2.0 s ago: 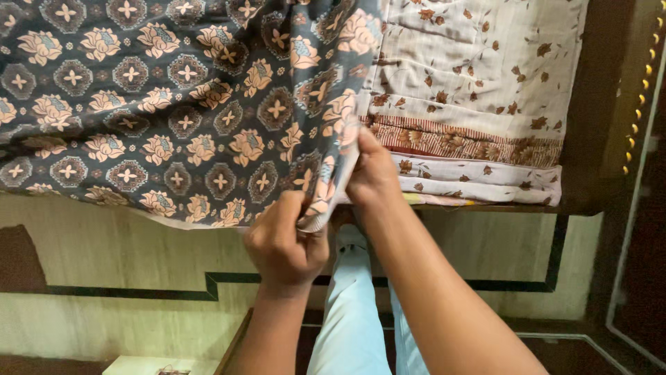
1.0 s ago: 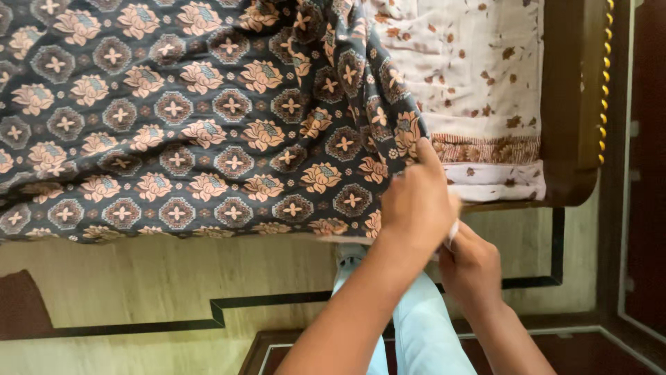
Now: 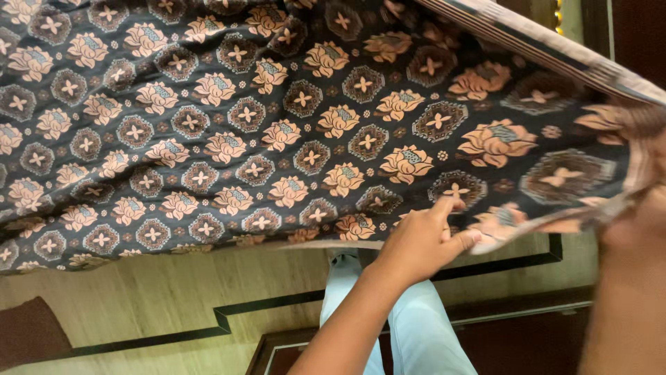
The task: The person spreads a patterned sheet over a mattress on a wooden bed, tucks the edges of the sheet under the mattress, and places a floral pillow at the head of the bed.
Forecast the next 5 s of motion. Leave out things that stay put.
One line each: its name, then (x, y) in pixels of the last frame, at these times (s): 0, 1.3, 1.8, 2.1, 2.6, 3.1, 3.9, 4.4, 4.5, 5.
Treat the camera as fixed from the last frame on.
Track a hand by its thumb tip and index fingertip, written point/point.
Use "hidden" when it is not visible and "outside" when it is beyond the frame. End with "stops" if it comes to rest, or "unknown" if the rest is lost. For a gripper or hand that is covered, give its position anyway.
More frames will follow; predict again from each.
dark floral patterned bedsheet: (250, 125) (244, 116) (140, 17) stops
left hand: (476, 239)/(455, 208) (423, 238)/(411, 217) (474, 210)/(465, 179) (498, 196)/(491, 152) (539, 186)/(554, 114) outside outside outside outside outside
right hand: (630, 136)/(610, 116) (580, 192)/(582, 192) (505, 201)/(541, 164) (499, 195)/(546, 159) (590, 215)/outside outside outside outside outside outside

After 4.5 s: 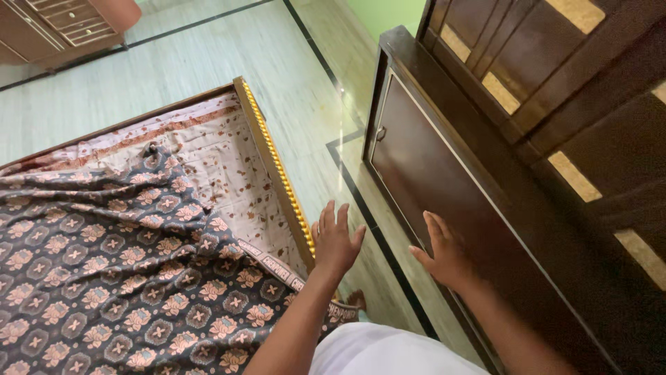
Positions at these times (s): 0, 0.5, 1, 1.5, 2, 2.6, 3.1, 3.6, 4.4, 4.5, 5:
left hand: (363, 230)/(345, 206) (345, 173)/(325, 157) (325, 121)/(303, 115) (284, 62)/(264, 54) outside outside outside outside outside outside outside
right hand: (413, 248)/(428, 213) (377, 167)/(385, 133) (351, 113)/(349, 81) (312, 54)/(311, 27) outside outside outside outside outside outside outside

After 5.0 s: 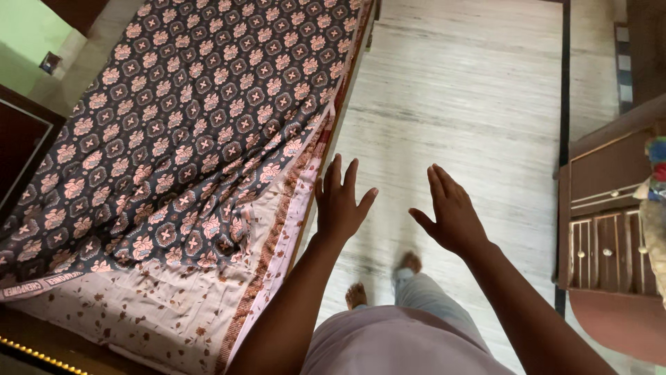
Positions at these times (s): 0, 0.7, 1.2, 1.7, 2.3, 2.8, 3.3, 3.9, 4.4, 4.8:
dark floral patterned bedsheet: (203, 120) (203, 120) (203, 120) (203, 120) (236, 114) (237, 127) (240, 140) (225, 159) (225, 159) (277, 45)
left hand: (374, 190)/(353, 160) (360, 113)/(342, 104) (333, 78)/(318, 76) (326, 64)/(315, 61) (322, 101)/(317, 100) (311, 111)/(304, 112) (307, 150)/(304, 151) (336, 93)/(326, 91) (346, 38)/(340, 34) (358, 24)/(349, 20)
right hand: (410, 211)/(432, 168) (410, 100)/(407, 64) (375, 57)/(369, 32) (349, 52)/(340, 32) (335, 87)/(321, 78) (334, 80)/(327, 80) (340, 84)/(332, 82) (349, 71)/(340, 62) (357, 18)/(350, 15) (361, 13)/(354, 10)

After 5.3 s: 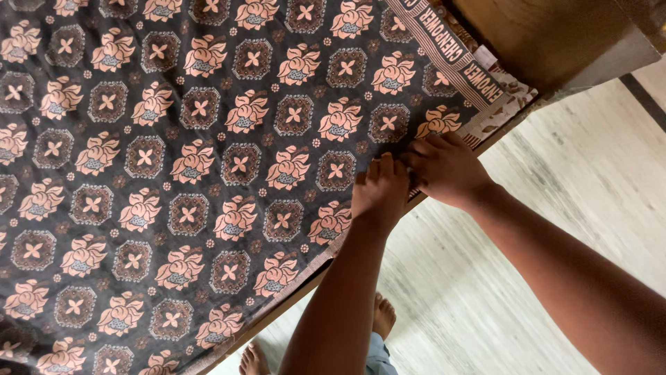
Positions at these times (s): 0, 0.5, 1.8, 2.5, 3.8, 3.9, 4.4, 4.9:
dark floral patterned bedsheet: (166, 156) (182, 155) (99, 119) stops
left hand: (400, 178)/(391, 170) (414, 174)/(409, 172) (380, 290)/(368, 240) outside unknown
right hand: (417, 181)/(406, 162) (490, 101)/(490, 99) (394, 276)/(418, 225) outside unknown

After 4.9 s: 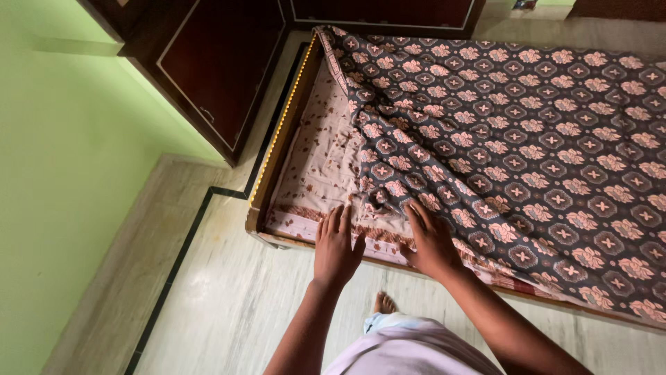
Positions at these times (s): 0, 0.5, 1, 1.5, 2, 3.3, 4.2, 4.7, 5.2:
dark floral patterned bedsheet: (515, 151) (515, 151) (515, 151) (515, 151) (434, 175) (424, 176) (402, 174) (387, 169) (376, 166)
left hand: (363, 234)/(348, 204) (344, 185)/(339, 168) (330, 156)/(330, 152) (347, 182)/(348, 184) (364, 199)/(364, 198) (348, 200)/(354, 208) (333, 206)/(339, 209) (299, 196)/(297, 199) (303, 198)/(320, 200)
right hand: (401, 247)/(410, 205) (387, 208)/(399, 171) (364, 193)/(387, 170) (366, 199)/(386, 183) (369, 215)/(384, 199) (354, 220)/(347, 223) (331, 223)/(319, 228) (318, 221)/(319, 222) (300, 220)/(300, 216)

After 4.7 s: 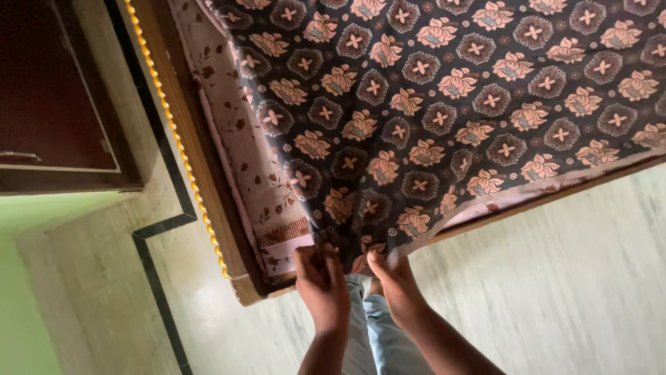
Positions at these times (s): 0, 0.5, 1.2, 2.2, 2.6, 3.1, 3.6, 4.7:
dark floral patterned bedsheet: (453, 104) (442, 144) (363, 214) (366, 210) (399, 172) (404, 192) (420, 162) (478, 127)
left hand: (327, 249)/(324, 251) (325, 236)/(350, 218) (217, 350)/(196, 360) (214, 334)/(186, 341) (362, 320)/(347, 292) (413, 282)/(416, 272) (411, 286)/(400, 263) (528, 252)/(525, 232)
right hand: (374, 256)/(369, 249) (370, 302)/(355, 284) (354, 305)/(353, 304) (425, 262)/(425, 261) (433, 269)/(429, 265) (458, 247)/(450, 243) (496, 247)/(503, 246) (568, 223)/(557, 198)

